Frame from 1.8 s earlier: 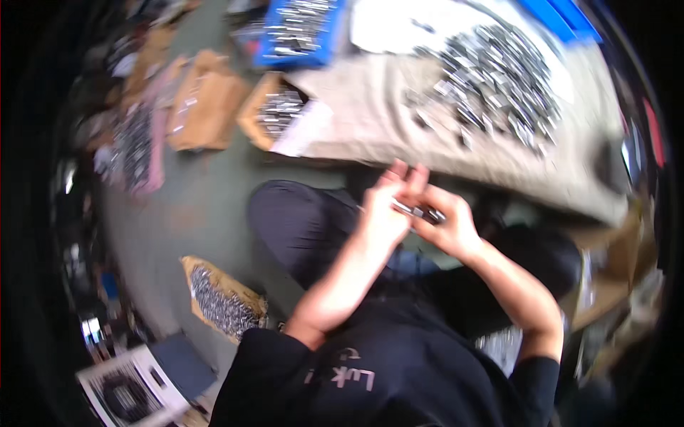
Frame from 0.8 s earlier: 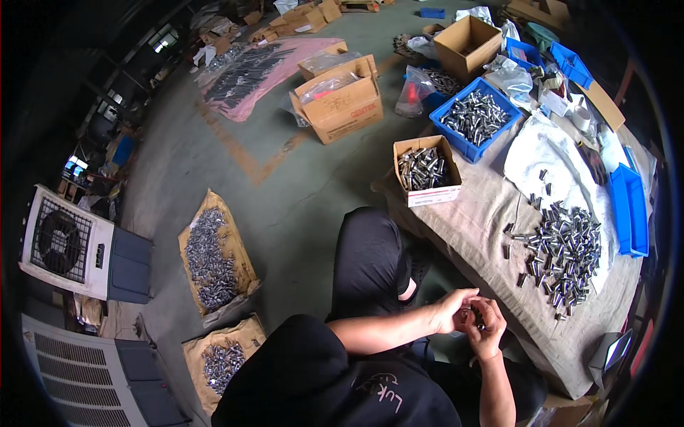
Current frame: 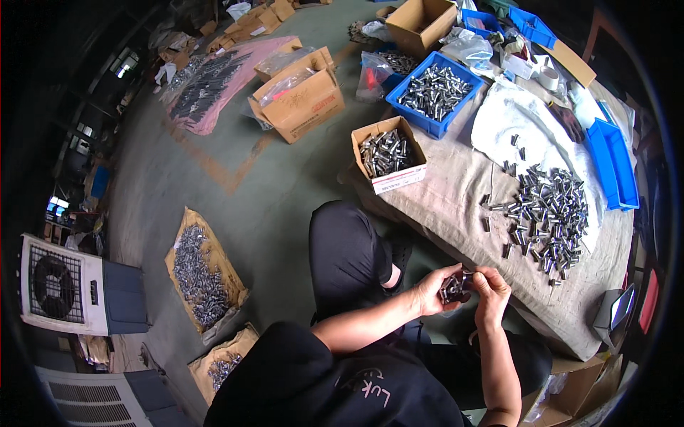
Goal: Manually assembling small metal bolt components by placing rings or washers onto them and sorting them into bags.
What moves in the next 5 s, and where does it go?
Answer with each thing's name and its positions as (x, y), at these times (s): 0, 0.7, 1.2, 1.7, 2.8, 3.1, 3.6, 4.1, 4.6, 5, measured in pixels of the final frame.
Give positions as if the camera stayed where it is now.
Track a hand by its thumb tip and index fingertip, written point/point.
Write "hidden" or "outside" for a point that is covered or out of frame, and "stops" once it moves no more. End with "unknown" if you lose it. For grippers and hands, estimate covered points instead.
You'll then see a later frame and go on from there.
handful of metal bolts: (455, 287) (448, 286) (447, 283) (446, 288) (445, 287) (446, 287) (442, 289) (445, 288) (446, 289) (440, 291)
left hand: (460, 263)/(466, 275) (453, 272)/(455, 271) (456, 285)/(462, 268) (452, 272)/(463, 265) (451, 267)/(458, 274) (454, 279)/(460, 269) (453, 268)/(462, 266) (450, 267)/(457, 269) (451, 274)/(461, 262) (448, 264)/(458, 265)
right hand: (476, 273)/(476, 269) (463, 283)/(468, 270) (467, 293)/(467, 277) (467, 290)/(470, 275) (466, 290)/(469, 280) (468, 290)/(471, 278) (470, 286)/(470, 290) (463, 287)/(464, 278) (476, 287)/(475, 279) (457, 289)/(457, 284)

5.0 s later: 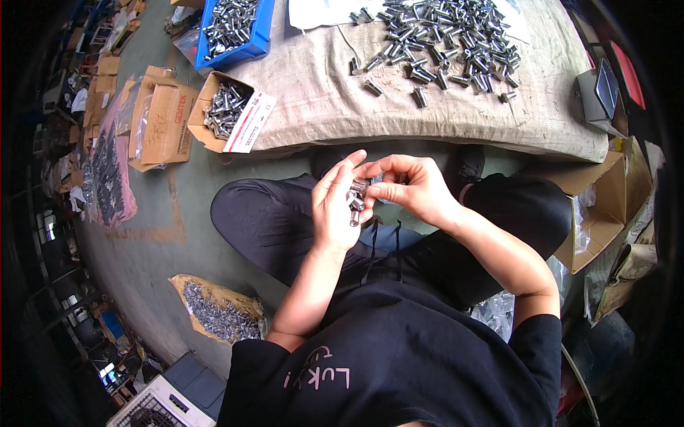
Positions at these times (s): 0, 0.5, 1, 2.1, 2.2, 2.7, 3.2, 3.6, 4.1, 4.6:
handful of metal bolts: (357, 200) (358, 192) (358, 183) (356, 200) (352, 201) (351, 198) (353, 198) (365, 197) (359, 196) (361, 189)
left hand: (344, 165)/(361, 154) (361, 174)/(362, 153) (367, 176)/(364, 165) (355, 178)/(357, 153) (347, 179)/(357, 149) (329, 159)/(359, 145) (343, 165)/(365, 158) (343, 167)/(361, 152) (342, 165)/(358, 152) (371, 180)/(358, 149)
right hand: (372, 185)/(370, 178) (373, 190)/(368, 176) (379, 177)/(378, 171) (394, 165)/(383, 156) (396, 163)/(385, 154) (387, 166)/(386, 172) (372, 196)/(369, 184) (369, 202)/(364, 183) (383, 183)/(369, 171) (389, 167)/(379, 171)

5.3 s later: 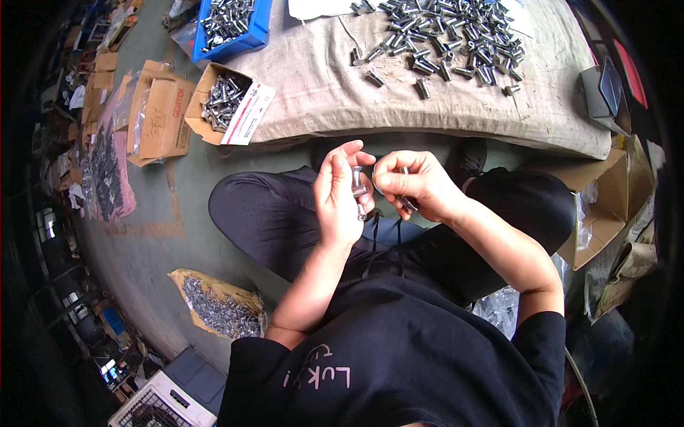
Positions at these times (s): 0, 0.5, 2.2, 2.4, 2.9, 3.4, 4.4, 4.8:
handful of metal bolts: (361, 189) (377, 170) (396, 170) (397, 170) (401, 172) (393, 181) (398, 176) (389, 178)
left hand: (335, 155)/(361, 144) (339, 157)/(361, 170) (351, 158)/(363, 160) (363, 165)/(369, 163) (351, 162)/(357, 144) (357, 156)/(361, 146) (366, 164)/(359, 145) (355, 166)/(355, 154)
right hand: (382, 177)/(383, 183) (387, 176)/(384, 164) (385, 176)/(384, 166) (384, 175)/(379, 162) (402, 148)/(396, 151) (379, 174)/(372, 167) (403, 155)/(384, 161) (389, 171)/(378, 172)

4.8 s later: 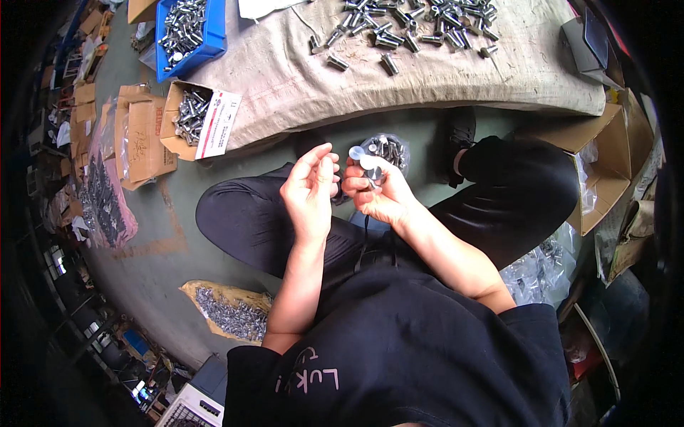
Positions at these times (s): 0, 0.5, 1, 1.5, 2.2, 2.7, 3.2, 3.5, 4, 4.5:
handful of metal bolts: (368, 164) (377, 168) (398, 163) hidden hidden hidden hidden hidden hidden hidden
small clear plastic bag of bolts: (386, 157) (386, 157) (384, 155) (385, 155) (379, 154) (387, 147) stops
handful of metal bolts: hidden hidden hidden hidden hidden hidden outside outside (359, 3) (359, 2)
left hand: (328, 159)/(326, 146) (328, 162)/(328, 151) (369, 160)/(356, 151) (366, 158)/(362, 150) (337, 49)/(328, 32) outside outside outside (377, 15)/outside (365, 11)/outside
right hand: (366, 157)/(356, 160) (379, 149)/(372, 153) (395, 148)/(395, 149) (406, 147)/(410, 142) (408, 166)/(407, 165) (397, 176)/(394, 171) (389, 179)/(387, 173) (385, 178)/(381, 171) (381, 179)/(379, 171) (379, 180)/(378, 175)

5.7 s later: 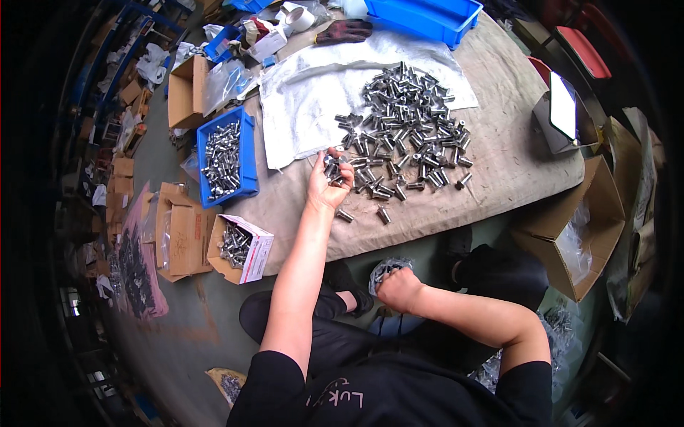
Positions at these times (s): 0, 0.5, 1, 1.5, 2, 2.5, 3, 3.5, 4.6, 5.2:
small clear plastic bag of bolts: (390, 276) (384, 290) stops
handful of metal bolts: (335, 171) (335, 219) (335, 277) (329, 301) (331, 303) (324, 298) (337, 305) (340, 304) (329, 306) (352, 303)
left hand: (320, 151)/(329, 148) (345, 213)/(346, 208) (353, 271)/(344, 253) (324, 300)/(321, 280) (331, 303)/(324, 291) (333, 294)/(318, 274) (341, 295)/(313, 270) (349, 294)/(321, 265) (306, 277)/(335, 261) (324, 278)/(345, 263)
right hand: (390, 296)/(388, 290) (371, 225)/(367, 211) (352, 274)/(345, 260) (351, 282)/(349, 268) (352, 288)/(348, 282) (352, 287)/(346, 280) (349, 302)/(351, 291) (358, 279)/(357, 273) (359, 276)/(360, 278) (350, 297)/(351, 291)

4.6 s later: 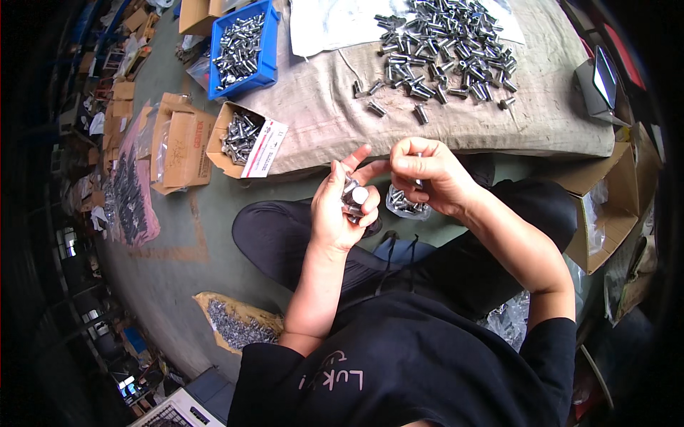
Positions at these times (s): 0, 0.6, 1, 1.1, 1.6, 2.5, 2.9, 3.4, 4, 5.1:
handful of metal bolts: (354, 199) (379, 200) (370, 199) (369, 198) (361, 184) (383, 194) (392, 183) (376, 185) (379, 179) (390, 181)
left hand: (328, 159)/(365, 147) (350, 164)/(375, 153) (356, 169)/(369, 158) (355, 167)/(367, 156) (339, 162)/(345, 155) (351, 167)/(369, 174) (358, 172)/(369, 160) (351, 166)/(345, 150) (325, 163)/(332, 150) (356, 163)/(384, 160)
right hand: (400, 159)/(399, 164) (379, 191)/(381, 186) (412, 142)/(409, 150) (398, 162)/(398, 167) (378, 191)/(380, 182) (375, 202)/(369, 184) (409, 143)/(400, 148) (377, 180)/(379, 181) (377, 198)/(377, 183) (380, 188)/(376, 171)

